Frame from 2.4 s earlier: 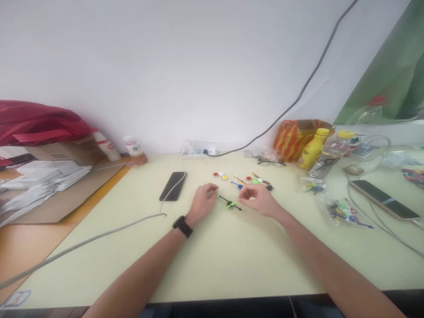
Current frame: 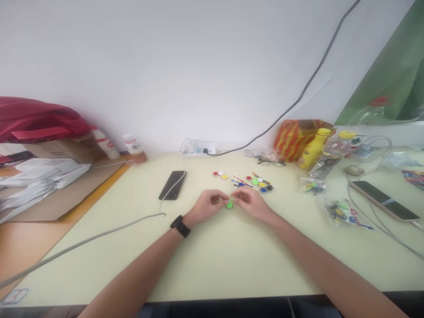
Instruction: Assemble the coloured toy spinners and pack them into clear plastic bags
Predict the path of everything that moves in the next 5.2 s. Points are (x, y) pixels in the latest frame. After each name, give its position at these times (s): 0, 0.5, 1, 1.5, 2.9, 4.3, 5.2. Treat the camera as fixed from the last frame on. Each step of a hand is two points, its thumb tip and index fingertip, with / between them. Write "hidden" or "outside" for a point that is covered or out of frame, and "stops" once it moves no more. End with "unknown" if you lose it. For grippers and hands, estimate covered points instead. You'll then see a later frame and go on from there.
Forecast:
white spinner disc: (221, 173) (221, 173) (221, 173) (221, 173) (221, 173) (221, 173) (210, 194)
white spinner arrow: hidden hidden hidden hidden (238, 178) (226, 170) (214, 185)
left hand: (229, 201)/(231, 203) (228, 202)/(231, 204) (230, 202)/(232, 200) (223, 190)/(224, 189) (214, 184)/(216, 186) (213, 184)/(216, 186) (206, 191)/(210, 182)
right hand: (234, 199)/(231, 199) (237, 205)/(232, 207) (238, 205)/(232, 208) (236, 200)/(232, 194) (241, 177)/(239, 179) (235, 168)/(229, 169) (224, 181)/(219, 183)

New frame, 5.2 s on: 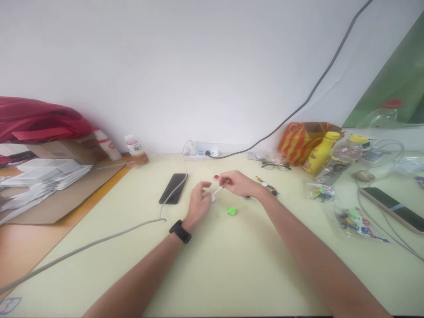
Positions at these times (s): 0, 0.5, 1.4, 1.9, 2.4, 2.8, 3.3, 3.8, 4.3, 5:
green spinner disc: (233, 211) (233, 211) (233, 211) (232, 211) (232, 211) (229, 200) (229, 191) (235, 187) stops
green spinner arrow: (229, 211) (229, 211) (229, 211) (231, 211) (234, 216) (228, 201) (229, 191) (234, 185) stops
white spinner disc: (213, 199) (213, 203) (214, 205) (215, 205) (215, 205) (215, 204) (215, 203) (218, 203) (228, 201) (230, 199)
white spinner arrow: (217, 190) (228, 166) (240, 204) (240, 204) (237, 208) (234, 199) (237, 189) (235, 193) (232, 196) (227, 203)
left hand: (209, 195)/(212, 186) (207, 200)/(216, 193) (212, 196)/(217, 195) (213, 196)/(218, 196) (213, 197)/(218, 196) (216, 196)/(218, 196) (216, 204)/(221, 201) (218, 207)/(225, 202) (234, 205)/(230, 201) (236, 205)/(234, 200)
right hand: (227, 185)/(222, 188) (242, 169)/(237, 170) (242, 197)/(237, 200) (241, 198)/(236, 201) (238, 204)/(234, 209) (238, 199)/(233, 199) (243, 193)/(238, 191) (242, 195)/(235, 196) (243, 193)/(242, 193) (239, 202)/(238, 204)

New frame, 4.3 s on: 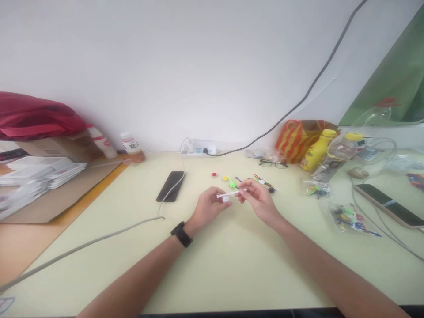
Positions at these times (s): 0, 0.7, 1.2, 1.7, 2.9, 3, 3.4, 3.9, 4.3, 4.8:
white spinner arrow: (229, 193) (225, 200) (227, 200) (229, 202) (230, 196) (232, 196) (234, 201) (230, 196) (232, 195) (229, 198)
right hand: (240, 190)/(240, 190) (237, 199)/(235, 201) (238, 199)/(237, 202) (239, 193)/(237, 189) (240, 194)/(250, 205) (238, 197)/(243, 200) (236, 198)/(234, 193) (246, 189)/(251, 214) (234, 200)/(234, 191) (238, 195)/(240, 177)

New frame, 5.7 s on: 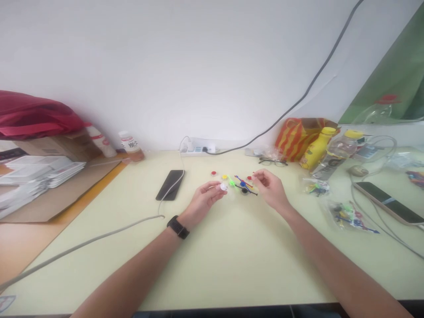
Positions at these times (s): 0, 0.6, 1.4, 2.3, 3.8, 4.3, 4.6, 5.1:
white spinner disc: (224, 186) (221, 184) (227, 190) (238, 194) stops
white spinner arrow: (225, 187) (221, 185) (227, 191) (238, 196) (241, 199) stops
left hand: (222, 187)/(223, 184) (219, 185)/(220, 181) (226, 193)/(223, 190) (229, 202)/(229, 200) (229, 204)/(231, 206) stops
right hand: (252, 178)/(253, 180) (246, 194)/(239, 191) (245, 192)/(240, 188) (241, 194)/(238, 196) (254, 189)/(253, 191) (254, 182)/(254, 184) (246, 186)/(239, 187) (242, 186)/(235, 187)

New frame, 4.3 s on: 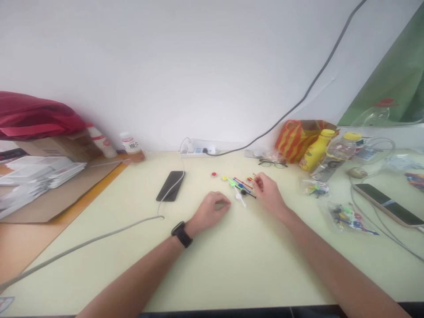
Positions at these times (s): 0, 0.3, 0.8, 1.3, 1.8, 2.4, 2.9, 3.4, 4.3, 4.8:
yellow spinner disc: (225, 178) (225, 178) (225, 178) (225, 178) (219, 198) (220, 194) (228, 198) (227, 197) (228, 203) (231, 197)
yellow spinner arrow: hidden hidden hidden hidden (229, 198) (233, 182) (231, 196) (231, 196) (229, 202) (228, 205)
left hand: (229, 205)/(232, 207) (230, 206)/(233, 207) (230, 206)/(233, 207) (228, 204)/(231, 200) (223, 200)/(224, 196) (230, 203)/(225, 192) (233, 203)/(237, 197) (233, 203)/(233, 196) (233, 205)/(233, 205) (231, 200)/(232, 196)
right hand: (255, 183)/(254, 186) (246, 187)/(239, 188) (242, 187)/(235, 188) (241, 189)/(234, 191) (242, 200)/(241, 205) (242, 187)/(240, 186) (235, 195)/(234, 193) (236, 195)/(235, 194) (234, 200)/(233, 202) (236, 194)/(235, 194)

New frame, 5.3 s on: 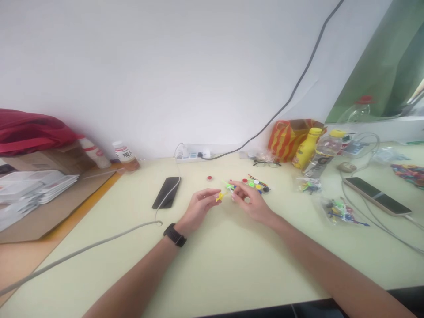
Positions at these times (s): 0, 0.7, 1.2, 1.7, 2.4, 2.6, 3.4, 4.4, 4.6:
yellow spinner arrow: (219, 197) (221, 196) (221, 196) (226, 206) (224, 198) stops
right hand: (233, 196)/(228, 186) (231, 195)/(230, 201) (234, 194)/(243, 206) (228, 201)/(228, 193) (233, 194)/(242, 202) (230, 198)/(236, 197) (234, 192)/(234, 179) (230, 197)/(231, 193) (232, 194)/(233, 187)

